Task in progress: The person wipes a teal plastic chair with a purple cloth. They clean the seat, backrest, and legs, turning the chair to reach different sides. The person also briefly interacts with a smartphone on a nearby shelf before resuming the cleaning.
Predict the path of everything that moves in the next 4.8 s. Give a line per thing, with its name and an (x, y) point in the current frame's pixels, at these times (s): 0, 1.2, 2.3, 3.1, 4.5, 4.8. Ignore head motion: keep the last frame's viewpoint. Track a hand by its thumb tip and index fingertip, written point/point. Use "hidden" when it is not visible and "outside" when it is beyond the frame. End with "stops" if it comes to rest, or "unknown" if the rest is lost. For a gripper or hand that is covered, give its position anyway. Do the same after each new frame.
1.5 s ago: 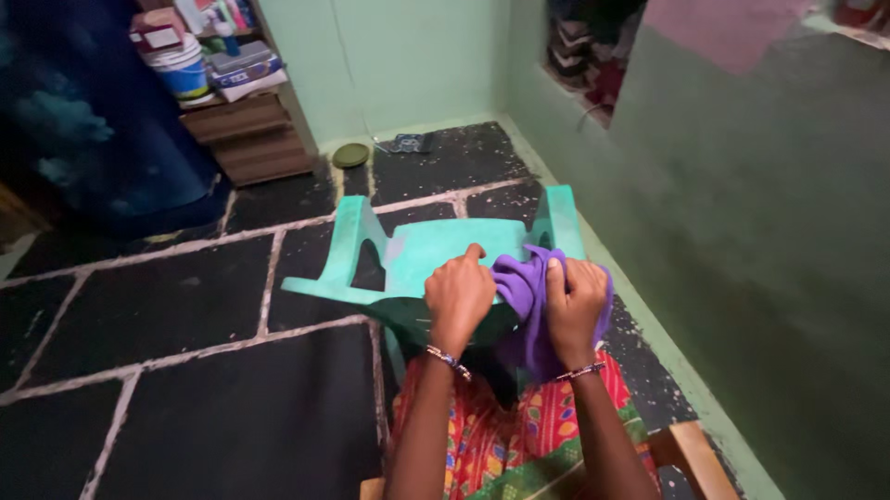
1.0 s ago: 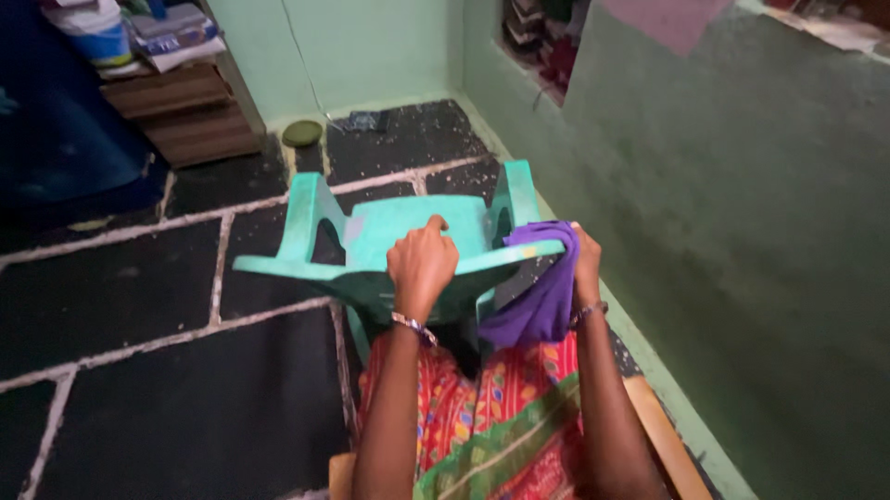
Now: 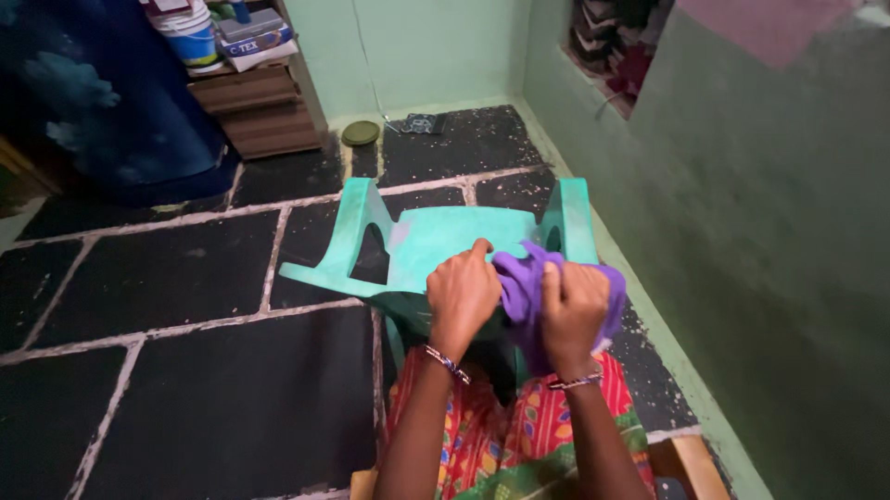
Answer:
purple cloth: (545, 299) (598, 311) (532, 303) (568, 308) (544, 322) (577, 315)
left hand: (483, 261)/(486, 249) (481, 266)/(483, 253) (474, 264)/(479, 249) (480, 262)/(482, 247) (507, 252)/(482, 218) (517, 265)/(489, 235)
right hand: (548, 265)/(554, 279) (637, 252)/(620, 258) (548, 278)/(555, 281) (620, 266)/(602, 264) (524, 279)/(536, 287) (637, 272)/(614, 276)

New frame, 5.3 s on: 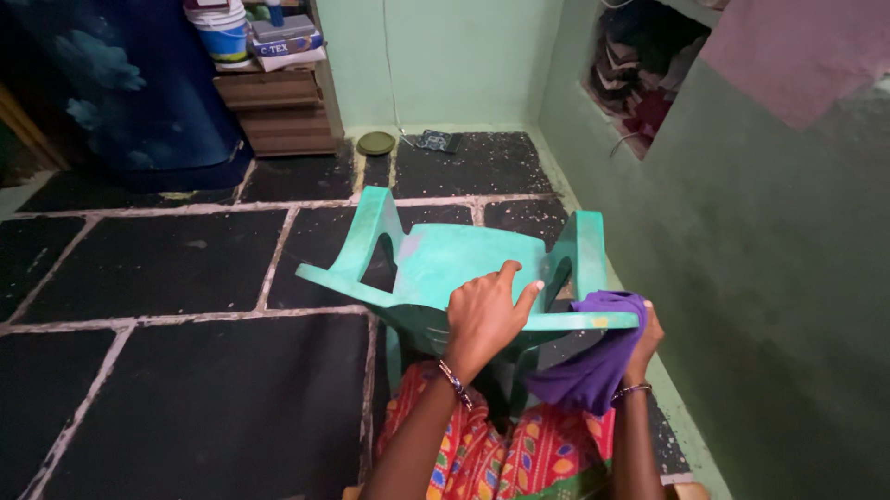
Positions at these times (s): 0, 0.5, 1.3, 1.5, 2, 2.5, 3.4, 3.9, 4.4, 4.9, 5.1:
teal plastic chair: (459, 281) (463, 285) (466, 280) (468, 277) (466, 278) (467, 286) (483, 273) (508, 280) (520, 278) (532, 274) (532, 274)
purple cloth: (598, 350) (612, 335) (579, 323) (572, 323) (599, 350) (622, 323) (588, 321) (611, 329) (648, 327) (698, 324) (653, 302)
left hand: (537, 283)/(514, 270) (541, 283)/(517, 272) (527, 292)/(518, 282) (526, 285)/(517, 278) (534, 283)/(521, 271) (536, 285)/(522, 279) (528, 285)/(523, 268) (534, 281)/(530, 263) (540, 285)/(532, 268) (557, 288)/(541, 262) (582, 302)/(568, 263)
right hand: (648, 302)/(628, 301) (668, 299)/(645, 296) (530, 308)/(556, 303) (550, 312)/(575, 308) (660, 305)/(639, 301) (673, 311)/(646, 301) (598, 296)/(605, 303) (654, 297)/(635, 296) (705, 292)/(689, 290) (736, 272)/(702, 272) (700, 265)/(670, 258)

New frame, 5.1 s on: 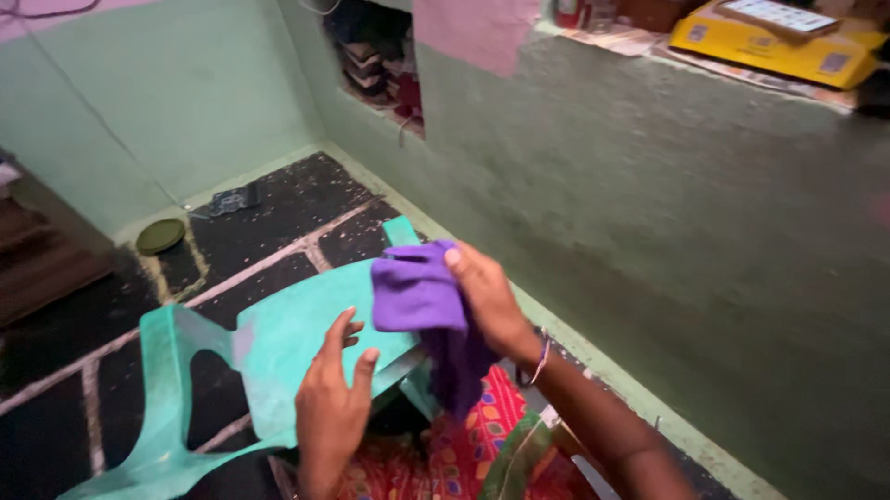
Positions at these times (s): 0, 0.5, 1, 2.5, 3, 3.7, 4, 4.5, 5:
teal plastic chair: (306, 354) (299, 369) (291, 379) (275, 390) (275, 388) (276, 394) (279, 392) (286, 395) (303, 392)
purple cloth: (431, 312) (421, 370) (423, 373) (420, 368) (420, 368) (420, 371) (420, 372) (425, 380) (435, 398)
left hand: (371, 350)/(345, 315) (373, 352)/(356, 333) (407, 374)/(375, 326) (405, 365)/(370, 328) (404, 364)/(369, 328) (403, 365)/(369, 331) (404, 367)/(370, 333) (409, 372)/(377, 382) (414, 395)/(386, 420)
right hand: (447, 261)/(428, 261) (408, 327)/(410, 323) (406, 327)/(412, 325) (423, 313)/(422, 309) (422, 314)/(419, 306) (423, 316)/(419, 304) (424, 317)/(420, 308) (434, 332)/(432, 323) (455, 357)/(453, 344)

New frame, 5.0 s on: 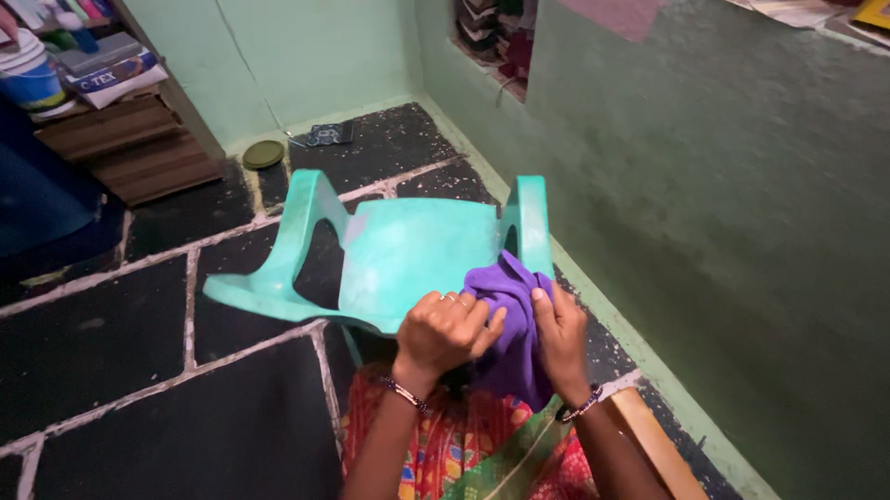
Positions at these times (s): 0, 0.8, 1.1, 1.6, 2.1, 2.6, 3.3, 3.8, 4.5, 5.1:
teal plastic chair: (406, 278) (428, 267) (430, 268) (421, 270) (421, 264) (414, 255) (403, 254) (399, 279) (412, 311) (384, 333)
purple cloth: (510, 325) (467, 323) (469, 320) (511, 304) (622, 183) (522, 233) (523, 188) (509, 276) (446, 291) (412, 295)
left hand: (501, 308)/(471, 323) (445, 304)/(419, 320) (444, 299)/(417, 314) (450, 285)/(423, 288) (448, 282)/(425, 288) (439, 284)/(421, 288) (412, 294)/(401, 298) (409, 283)/(398, 291) (413, 263)/(420, 254) (337, 261)/(338, 255)
right hand: (539, 291)/(537, 281) (492, 301)/(494, 294) (490, 296)/(492, 291) (561, 262)/(539, 255) (688, 157)/(667, 137) (507, 276)/(518, 238) (511, 213)/(524, 185) (516, 272)/(513, 261) (451, 280)/(450, 262) (441, 242)/(412, 243)

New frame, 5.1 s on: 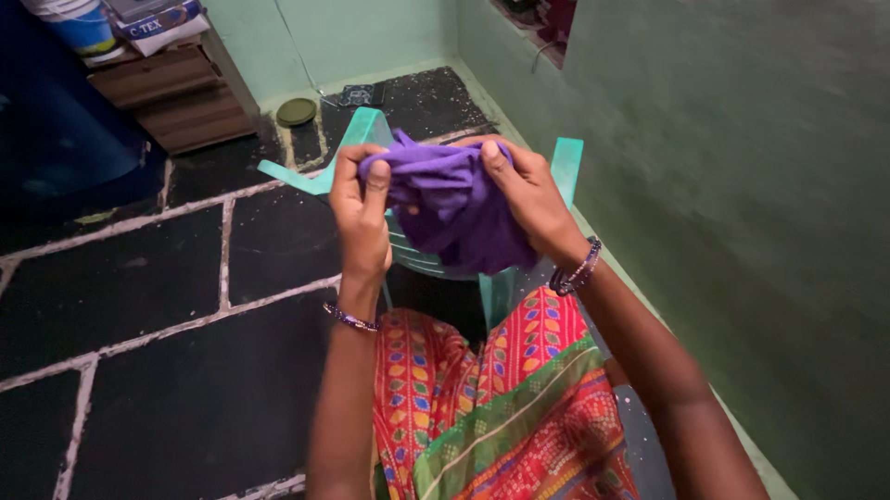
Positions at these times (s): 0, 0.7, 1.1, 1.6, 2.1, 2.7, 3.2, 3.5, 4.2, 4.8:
teal plastic chair: (431, 215) (431, 215) (431, 215) (431, 215) (431, 215) (495, 184) (474, 188) (463, 187) (449, 196) (448, 176)
purple cloth: (448, 201) (497, 236) (448, 237) (470, 246) (495, 234) (491, 229) (485, 232) (482, 236) (478, 240) (526, 257)
left hand: (380, 163)/(382, 159) (488, 270)/(496, 222) (450, 226)/(434, 183) (387, 193)/(396, 199) (353, 176)/(369, 169) (500, 209)/(484, 186) (480, 203)/(479, 203) (474, 206)/(472, 204) (471, 205)/(467, 210) (481, 266)/(493, 238)
right hand: (483, 146)/(453, 150) (526, 125)/(475, 110) (483, 202)/(492, 178) (553, 180)/(564, 186) (626, 150)/(652, 108) (519, 182)/(517, 203) (521, 195)/(522, 215) (520, 198)/(519, 212) (521, 200)/(521, 213) (502, 214)/(501, 230)

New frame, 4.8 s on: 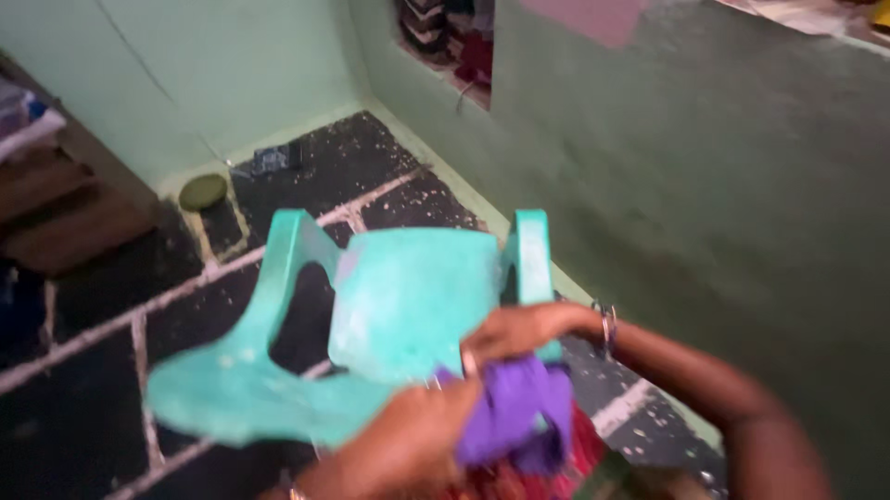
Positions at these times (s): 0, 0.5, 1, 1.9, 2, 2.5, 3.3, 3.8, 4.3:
teal plastic chair: (396, 322) (394, 265) (394, 265) (394, 265) (394, 265) (394, 265) (394, 265) (386, 333) (425, 303)
purple cloth: (512, 410) (535, 371) (586, 283) (691, 103) (778, 27) outside (667, 70) (582, 81) (598, 153)
left hand: (466, 439)/(469, 396) (427, 368)/(437, 342) unknown
right hand: (471, 366)/(472, 372) (481, 353)/(482, 355) (781, 480)/(779, 481) (738, 158)/(719, 149) (770, 138)/(748, 129) outside (692, 59)/(687, 48) (661, 84)/(666, 57) (641, 129)/(611, 132)

